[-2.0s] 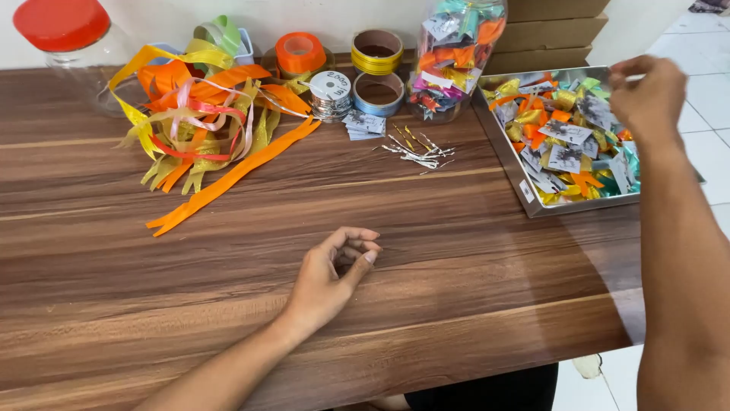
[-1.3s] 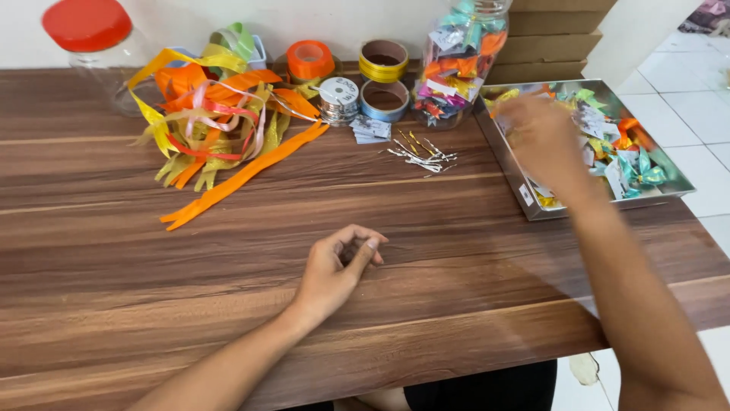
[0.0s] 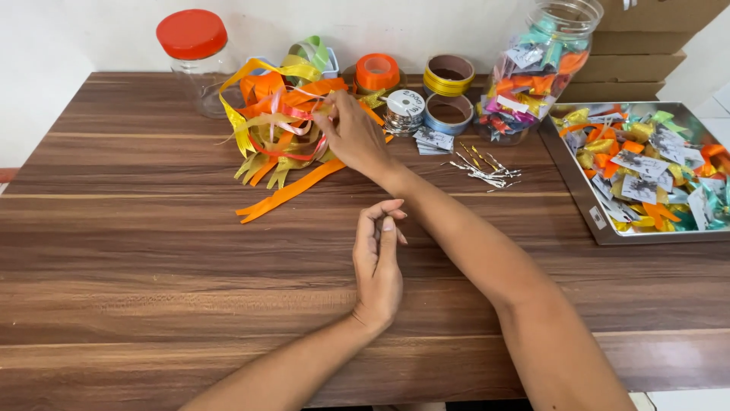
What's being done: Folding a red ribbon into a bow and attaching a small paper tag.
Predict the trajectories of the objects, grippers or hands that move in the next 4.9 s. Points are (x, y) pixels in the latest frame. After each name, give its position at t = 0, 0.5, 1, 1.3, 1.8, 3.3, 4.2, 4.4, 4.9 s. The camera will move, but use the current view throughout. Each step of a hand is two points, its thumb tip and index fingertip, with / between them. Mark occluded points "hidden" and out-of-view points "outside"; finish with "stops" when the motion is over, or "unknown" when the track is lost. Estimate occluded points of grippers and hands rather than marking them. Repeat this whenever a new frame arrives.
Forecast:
red ribbon with gold edges: (281, 153) (327, 77) (372, 65) (440, 128) (476, 192) (451, 254) (458, 243) (461, 229) (455, 225)
left hand: (385, 220)/(398, 203) (389, 221)/(400, 205) (390, 217)/(386, 198) (365, 196)/(372, 188) (457, 247)/(443, 216) (447, 254)/(441, 257) (444, 246)/(448, 233) (455, 252)/(456, 233) (447, 240)/(449, 237)
right hand: (316, 114)/(326, 105) (337, 70)/(333, 57) (370, 48)/(384, 30) (413, 146)/(439, 103) (452, 216)/(469, 183) (464, 278)/(448, 244) (468, 255)/(462, 259) (468, 235)/(466, 236) (467, 233)/(453, 219)

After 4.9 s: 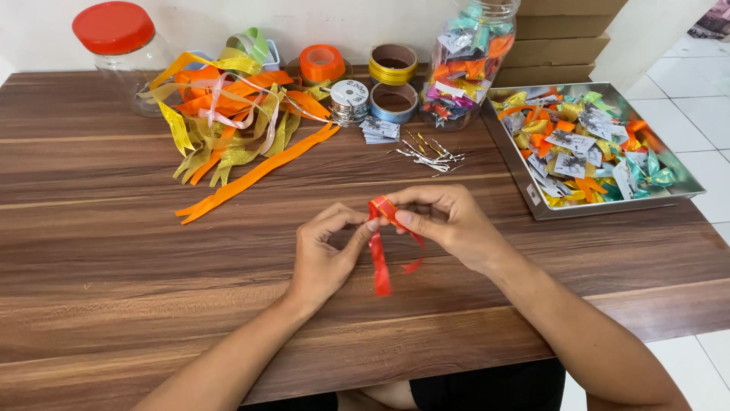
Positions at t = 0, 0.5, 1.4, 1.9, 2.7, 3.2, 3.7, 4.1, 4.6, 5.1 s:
red ribbon with gold edges: (382, 207) (369, 223) (373, 221) (387, 223) (362, 215) (373, 212) (376, 209) (377, 209) (373, 228) (376, 214)
left hand: (378, 222)/(380, 219) (380, 232)/(378, 209) (382, 231)/(383, 226) (384, 230)/(390, 224) (382, 222)/(367, 195) (380, 218)/(376, 195) (379, 220)/(372, 211) (383, 223)/(377, 217) (387, 230)/(380, 221) (385, 223)/(381, 209)
right hand: (392, 213)/(380, 201) (375, 237)/(374, 202) (377, 231)/(383, 188) (386, 225)/(387, 181) (375, 253)/(374, 196) (383, 234)/(386, 185) (386, 234)/(386, 178) (390, 222)/(386, 201) (383, 221)/(378, 223) (384, 218)/(384, 218)

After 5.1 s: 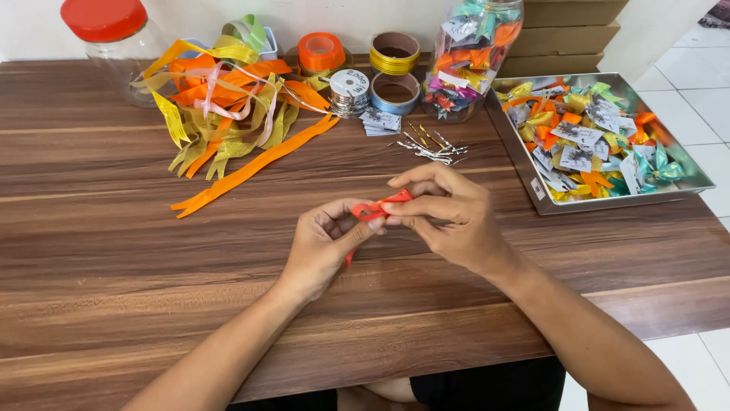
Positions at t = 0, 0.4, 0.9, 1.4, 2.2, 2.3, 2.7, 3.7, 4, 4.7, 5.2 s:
red ribbon with gold edges: (376, 209) (374, 205) (374, 209) (376, 211) (376, 214) (376, 213) (366, 215) (378, 223) (376, 227) (374, 215) (383, 220)
left hand: (386, 218)/(382, 204) (379, 212)/(374, 211) (382, 218)/(380, 203) (378, 212)/(375, 201) (382, 217)/(378, 211) (377, 215)/(374, 209) (378, 216)/(377, 214) (390, 226)/(382, 220) (395, 232)/(388, 223) (364, 212)/(364, 212) (383, 224)/(381, 218)
right hand: (386, 214)/(385, 213) (382, 213)/(375, 212) (388, 207)/(382, 214) (386, 221)/(389, 179) (387, 209)/(382, 197) (385, 212)/(384, 182) (382, 212)/(373, 210) (393, 218)/(395, 226) (393, 218)/(395, 230) (403, 204)/(389, 178) (396, 195)/(384, 199)

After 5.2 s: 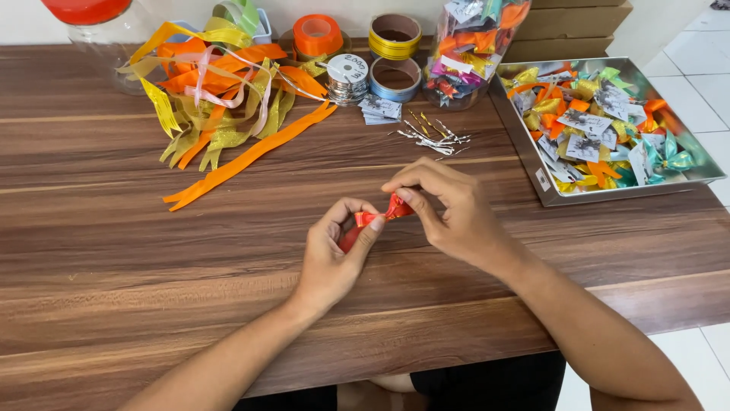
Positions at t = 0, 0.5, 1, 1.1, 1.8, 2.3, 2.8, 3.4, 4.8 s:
red ribbon with gold edges: (383, 215) (363, 205) (373, 207) (374, 208) (381, 204) (382, 209) (392, 214) (403, 228) (376, 206)
left hand: (383, 218)/(381, 212) (354, 202)/(352, 200) (365, 206)/(361, 202) (368, 209)/(364, 204) (366, 208)/(368, 207) (372, 210)/(372, 207) (387, 221)/(386, 219) (394, 246)/(399, 233) (380, 213)/(377, 213)
right hand: (397, 188)/(384, 193) (373, 231)/(383, 180) (379, 204)/(380, 198) (379, 203)/(381, 199) (380, 216)/(380, 169) (374, 225)/(375, 198) (388, 221)/(389, 216) (396, 235)/(400, 233) (385, 210)/(387, 205)

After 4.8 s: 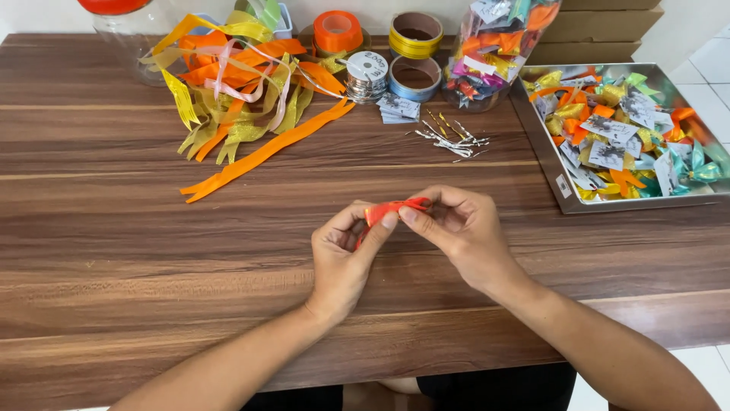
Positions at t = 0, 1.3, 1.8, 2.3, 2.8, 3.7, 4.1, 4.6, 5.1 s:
red ribbon with gold edges: (395, 208) (399, 211) (399, 215) (403, 218) (403, 214) (399, 221) (405, 219) (398, 214) (397, 213)
left hand: (398, 215)/(395, 215) (409, 226)/(405, 221) (403, 221)/(399, 224) (406, 226)/(402, 225) (402, 221)/(398, 224) (403, 228)/(399, 221) (409, 229)/(407, 223) (403, 222)/(398, 221) (394, 219)/(390, 220)
right hand: (403, 213)/(405, 208) (411, 214)/(408, 206) (409, 221)/(405, 211) (412, 208)/(408, 197) (419, 205)/(409, 192) (410, 216)/(408, 212) (410, 216)/(410, 197) (405, 213)/(414, 200) (414, 206)/(409, 189)

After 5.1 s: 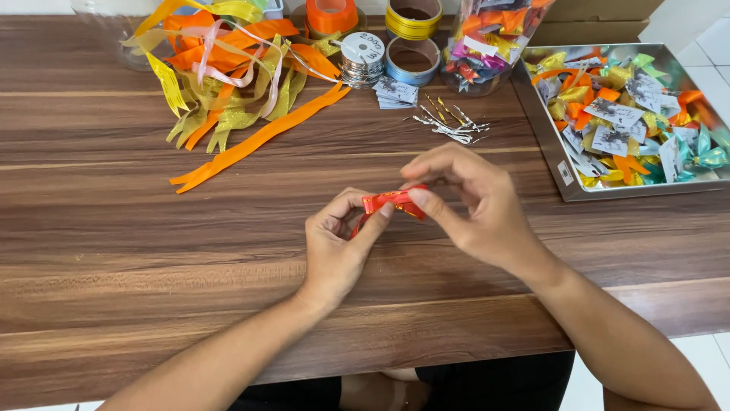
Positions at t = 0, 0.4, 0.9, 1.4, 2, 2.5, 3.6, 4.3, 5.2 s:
silver twist tie: hidden hidden hidden hidden hidden hidden hidden (466, 120) (403, 196)
left hand: (392, 207)/(388, 208) (400, 209)/(395, 207) (402, 208)/(394, 205) (397, 205)/(387, 207) (393, 205)/(387, 199) (377, 196)/(373, 192) (373, 195)/(370, 192) (376, 195)/(370, 193) (392, 205)/(383, 205)
right hand: (412, 193)/(407, 176) (405, 200)/(397, 199) (409, 195)/(408, 205) (405, 202)/(402, 208) (404, 207)/(403, 210) (403, 222)/(398, 155) (407, 195)/(400, 174) (471, 121)/(476, 120) (423, 185)/(423, 193)

